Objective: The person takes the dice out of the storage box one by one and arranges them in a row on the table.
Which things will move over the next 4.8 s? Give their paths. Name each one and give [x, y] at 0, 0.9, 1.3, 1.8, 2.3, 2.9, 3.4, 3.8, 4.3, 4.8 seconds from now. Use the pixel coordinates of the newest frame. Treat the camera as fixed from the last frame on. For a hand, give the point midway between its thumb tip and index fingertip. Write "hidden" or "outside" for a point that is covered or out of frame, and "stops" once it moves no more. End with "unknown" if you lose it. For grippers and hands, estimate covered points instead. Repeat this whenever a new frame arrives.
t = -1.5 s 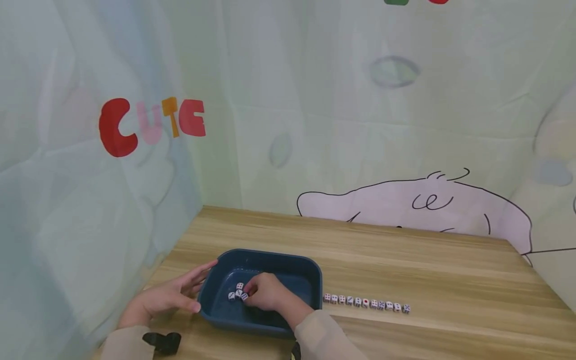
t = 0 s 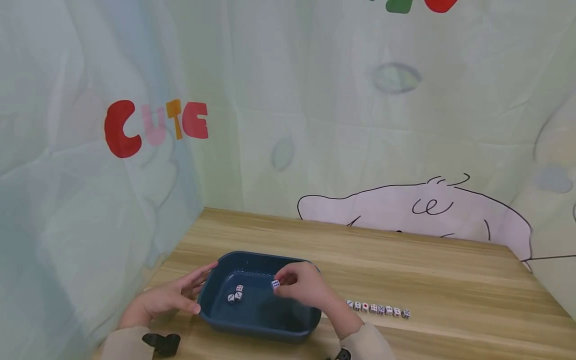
small white die: [275, 284] [334, 284] [369, 288] [404, 297] [416, 306] [415, 313] stops
right hand: [264, 285] [320, 285] [353, 289] [388, 298] [401, 307] [400, 313] [400, 313] [398, 293] [356, 268] [301, 263]

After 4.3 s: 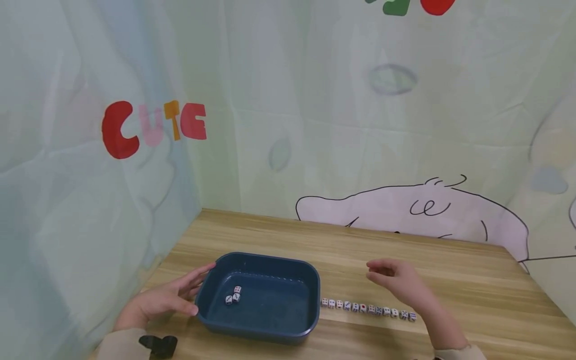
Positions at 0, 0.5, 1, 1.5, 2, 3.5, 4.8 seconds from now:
small white die: [236, 297] [236, 297] [236, 297] [236, 297] [236, 297] [236, 297] [249, 289]
right hand: [354, 269] [298, 264] [254, 274] [238, 279] [229, 287] [227, 298] [237, 290]

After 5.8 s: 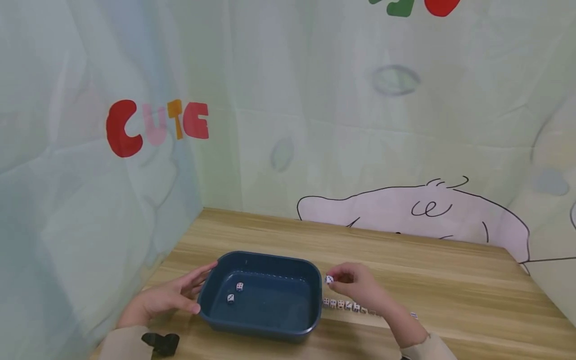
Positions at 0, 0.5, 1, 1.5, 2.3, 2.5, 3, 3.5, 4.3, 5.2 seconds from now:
small white die: [329, 279] [382, 289] [422, 299] [424, 314] stops
right hand: [316, 279] [368, 290] [405, 299] [409, 311] [407, 307] [401, 293] [348, 273] [287, 268] [231, 283] [224, 296]

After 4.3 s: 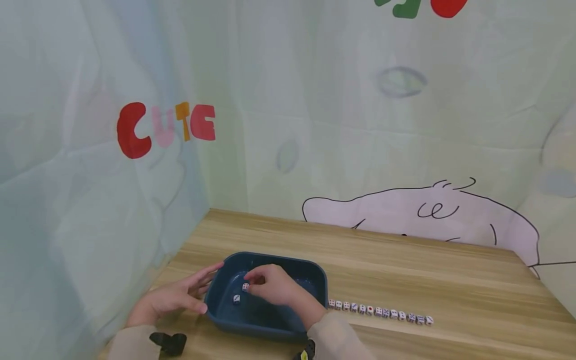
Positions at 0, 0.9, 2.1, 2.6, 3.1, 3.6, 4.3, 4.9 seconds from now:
small white die: [237, 298] [237, 298] [236, 302] [245, 298] [296, 290] [366, 287] [440, 312] [439, 321]
right hand: [237, 283] [230, 296] [227, 302] [236, 299] [283, 289] [351, 288] [423, 310] [423, 318]

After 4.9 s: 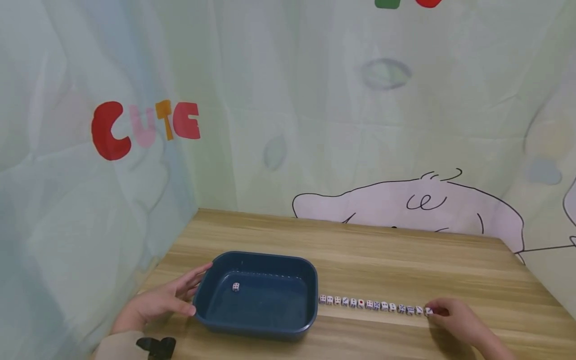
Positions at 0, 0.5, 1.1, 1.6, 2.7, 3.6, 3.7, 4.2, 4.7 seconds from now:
small white die: [236, 286] [236, 286] [236, 286] [236, 286] [236, 286] [236, 287] [236, 287] [236, 285] [246, 276]
right hand: [413, 309] [390, 275] [308, 253] [254, 261] [227, 283] [227, 288] [226, 288] [226, 287] [234, 277]

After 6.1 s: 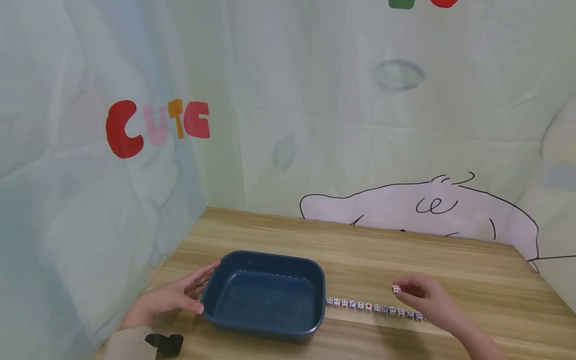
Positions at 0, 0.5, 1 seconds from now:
small white die: [396, 289] [441, 304] [451, 317]
right hand: [380, 289] [424, 301] [434, 313]

